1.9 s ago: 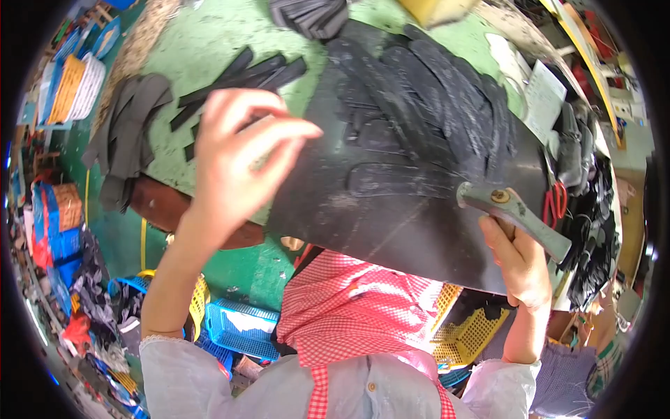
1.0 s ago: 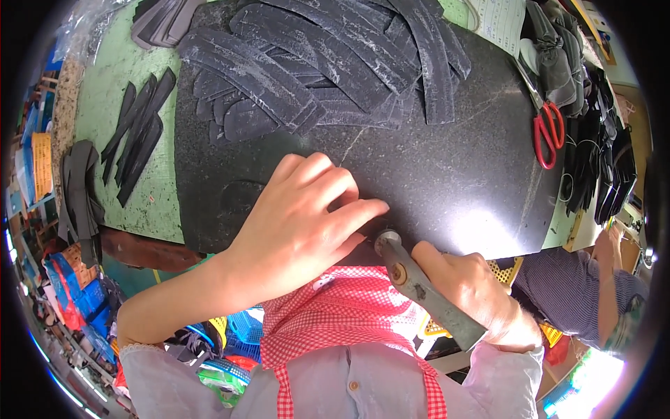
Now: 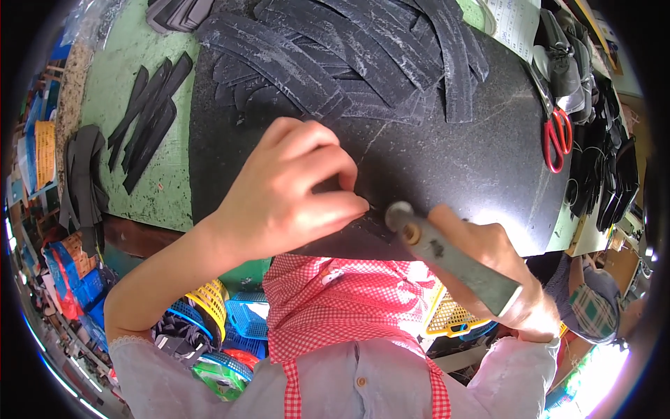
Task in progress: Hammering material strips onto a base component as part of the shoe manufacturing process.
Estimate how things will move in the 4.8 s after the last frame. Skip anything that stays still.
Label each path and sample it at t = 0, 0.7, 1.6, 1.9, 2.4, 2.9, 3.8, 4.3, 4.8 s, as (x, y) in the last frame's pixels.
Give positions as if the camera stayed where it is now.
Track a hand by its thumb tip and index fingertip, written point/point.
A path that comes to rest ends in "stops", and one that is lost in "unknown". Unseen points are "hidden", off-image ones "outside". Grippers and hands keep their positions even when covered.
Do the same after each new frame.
metal-headed hammer: (448, 256) (407, 258) (375, 215) (352, 211) (322, 193) (314, 200) (304, 208) (303, 217) (292, 201)
black material strip: (333, 199) (317, 197) (291, 193) (282, 195) (283, 202) (282, 208) (297, 222) (306, 225) (325, 225)
left hand: (339, 216)/(360, 204) (308, 206)/(327, 190) (263, 196)/(269, 184) (257, 193)/(255, 181) (252, 198)/(246, 187) (247, 195)/(238, 182) (259, 211)/(254, 203) (257, 215)/(251, 210) (339, 269)/(324, 220)
right hand: (423, 257)/(427, 234) (398, 249)/(402, 217) (349, 207)/(345, 181) (326, 214)/(318, 176) (302, 220)/(305, 181) (302, 216)/(291, 181) (295, 213)/(287, 182) (286, 217)/(283, 189) (282, 215)/(280, 187)

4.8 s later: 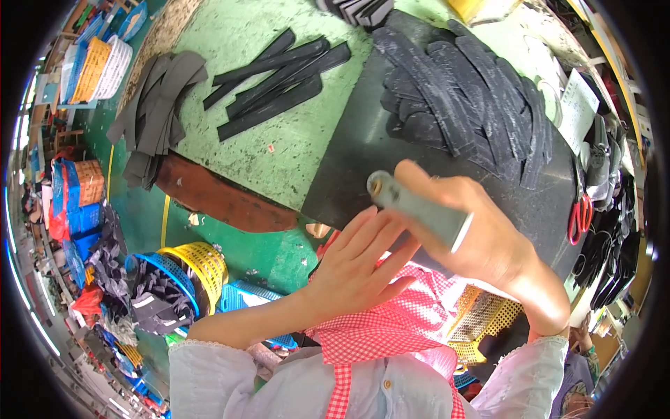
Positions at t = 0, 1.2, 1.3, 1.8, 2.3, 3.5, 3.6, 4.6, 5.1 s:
metal-headed hammer: (419, 209) (489, 296) (497, 287) (489, 276) (477, 267) (420, 220) (421, 220) (537, 175) (504, 296)
black material strip: (403, 239) (411, 218) (408, 218) (416, 211) (401, 203) (363, 181) (365, 186) (286, 89) (286, 89)
black material strip: hidden hidden hidden hidden hidden hidden hidden (453, 124) (442, 191)
left hand: (405, 279)/(417, 233) (424, 246)/(445, 243) (426, 247)/(444, 244) (406, 232)/(433, 225) (390, 217)/(411, 209) (342, 188)/(356, 180) (342, 203)/(356, 193) (453, 140)/(470, 121) (451, 208)/(481, 192)
right hand: (406, 218)/(411, 196) (470, 286)/(484, 276) (479, 281)/(488, 265) (471, 278)/(479, 262) (457, 266)/(466, 253) (411, 222)/(413, 196) (410, 222)/(413, 195) (513, 176)/(508, 162) (489, 284)/(499, 266)

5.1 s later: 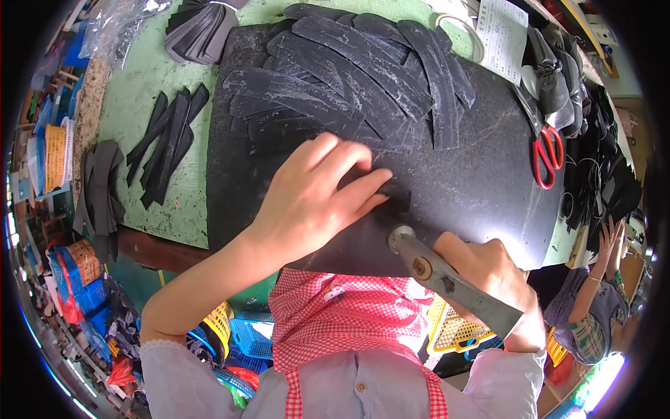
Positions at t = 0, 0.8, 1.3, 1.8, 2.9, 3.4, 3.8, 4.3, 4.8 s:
metal-headed hammer: (452, 283) (415, 298) (438, 292) (415, 283) (342, 277) (318, 268) (303, 242) (285, 246) (313, 206)
black material strip: (340, 186) (322, 245) (321, 247) (314, 241) (274, 233) (261, 241) (259, 240) (254, 246) (276, 242)
left hand: (363, 200)/(385, 173) (338, 260)/(362, 229) (331, 253)/(355, 244) (321, 251)/(338, 240) (272, 234)/(274, 223) (252, 235)/(253, 223) (241, 236)/(241, 225) (235, 236)/(229, 225) (249, 227)/(241, 219)
right hand: (430, 273)/(436, 250) (402, 286)/(406, 273) (409, 288)/(417, 273) (396, 282)/(399, 261) (341, 266)/(337, 247) (311, 270)/(309, 237) (289, 257)/(281, 228) (275, 251)/(267, 227) (289, 225)/(293, 214)

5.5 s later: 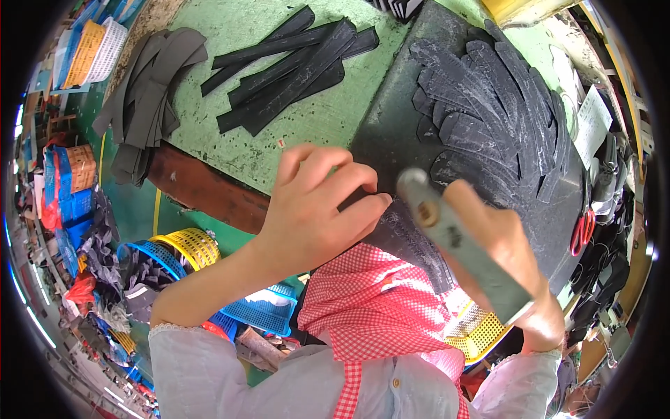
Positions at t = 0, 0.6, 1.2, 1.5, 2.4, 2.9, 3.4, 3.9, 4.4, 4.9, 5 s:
metal-headed hammer: (461, 241) (438, 244) (520, 276) (482, 304) (495, 294) (483, 288) (476, 278) (461, 261) (441, 238) (477, 181) (537, 187)
black material strip: (403, 233) (406, 246) (434, 233) (413, 222) (413, 217) (407, 220) (397, 207) (381, 194) (376, 194) (429, 221) (389, 202)
left hand: (370, 211)/(383, 201) (366, 245)/(385, 230) (424, 259)/(442, 235) (434, 251)/(466, 243) (427, 240)/(449, 237) (404, 231)/(432, 228) (386, 216)/(413, 212) (367, 197)/(387, 189) (348, 177)/(369, 169) (411, 248)/(440, 237) (393, 221)/(423, 213)
right hand: (441, 233)/(443, 217) (429, 238)/(429, 216) (489, 277)/(500, 271) (469, 304)/(482, 287) (483, 282)/(493, 267) (470, 278)/(481, 262) (459, 269)/(467, 248) (446, 254)/(451, 229) (423, 225)/(426, 204) (441, 191)/(438, 161) (499, 199)/(497, 170)

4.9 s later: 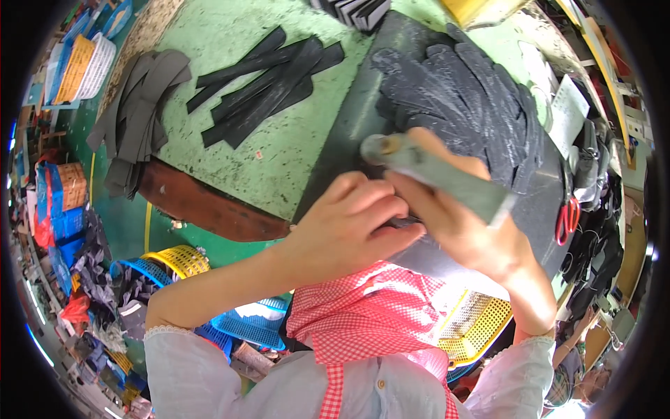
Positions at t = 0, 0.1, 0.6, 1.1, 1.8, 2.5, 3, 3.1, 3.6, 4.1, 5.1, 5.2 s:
metal-headed hammer: (438, 175) (503, 175) (507, 290) (467, 305) (467, 305) (474, 279) (471, 259) (449, 263) (439, 243) (445, 223) (414, 224) (423, 215)
black material strip: (398, 220) (356, 205) (302, 104) stops
black material strip: (446, 179) (446, 179) (418, 208) (405, 226) (411, 222) (397, 214) (383, 199) (383, 200) (370, 205) (372, 210) (369, 226) (371, 223)
left hand: (383, 248)/(409, 235) (362, 223)/(390, 212) (416, 233)/(451, 222) (421, 256)/(441, 247) (418, 245)/(438, 243) (394, 222)/(415, 218) (376, 208)/(399, 200) (369, 205)/(391, 194) (354, 193)/(370, 182) (346, 194)/(358, 183) (341, 206)/(349, 194) (336, 202)/(343, 189)
right hand: (403, 189)/(397, 160) (464, 191)/(460, 163) (482, 286)/(488, 273) (460, 296)/(467, 289) (460, 297)/(466, 278) (456, 273)/(463, 255) (448, 254)/(454, 234) (442, 253)/(448, 235) (427, 239)/(430, 215) (415, 224)/(423, 198) (404, 225)/(409, 196) (403, 225)/(408, 193)

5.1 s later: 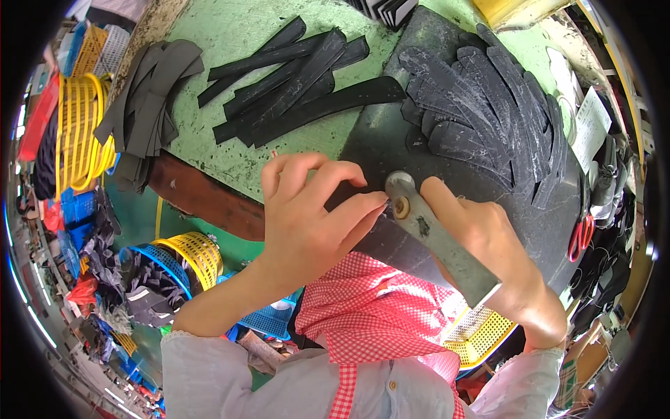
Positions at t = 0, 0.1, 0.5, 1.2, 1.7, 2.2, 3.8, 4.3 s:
metal-headed hammer: (437, 237) (446, 227) (434, 236) (532, 268) (472, 320) (504, 310) (464, 261) (449, 238)
black material strip: (389, 233) (392, 229) (395, 244) (432, 232) (422, 231) (422, 232) (389, 178) (387, 187)
left hand: (363, 209)/(372, 199) (358, 204)/(366, 193) (365, 231)/(375, 220) (435, 260)/(454, 236) (437, 260)/(462, 254) (439, 260)/(455, 262) (384, 196)/(404, 190) (362, 176)/(384, 170)
right hand: (427, 236)/(434, 207) (426, 236)/(434, 204) (430, 238)/(427, 210) (501, 269)/(507, 256) (462, 312)/(472, 300) (480, 302)/(487, 291) (449, 264)/(460, 236) (433, 239)/(442, 207)

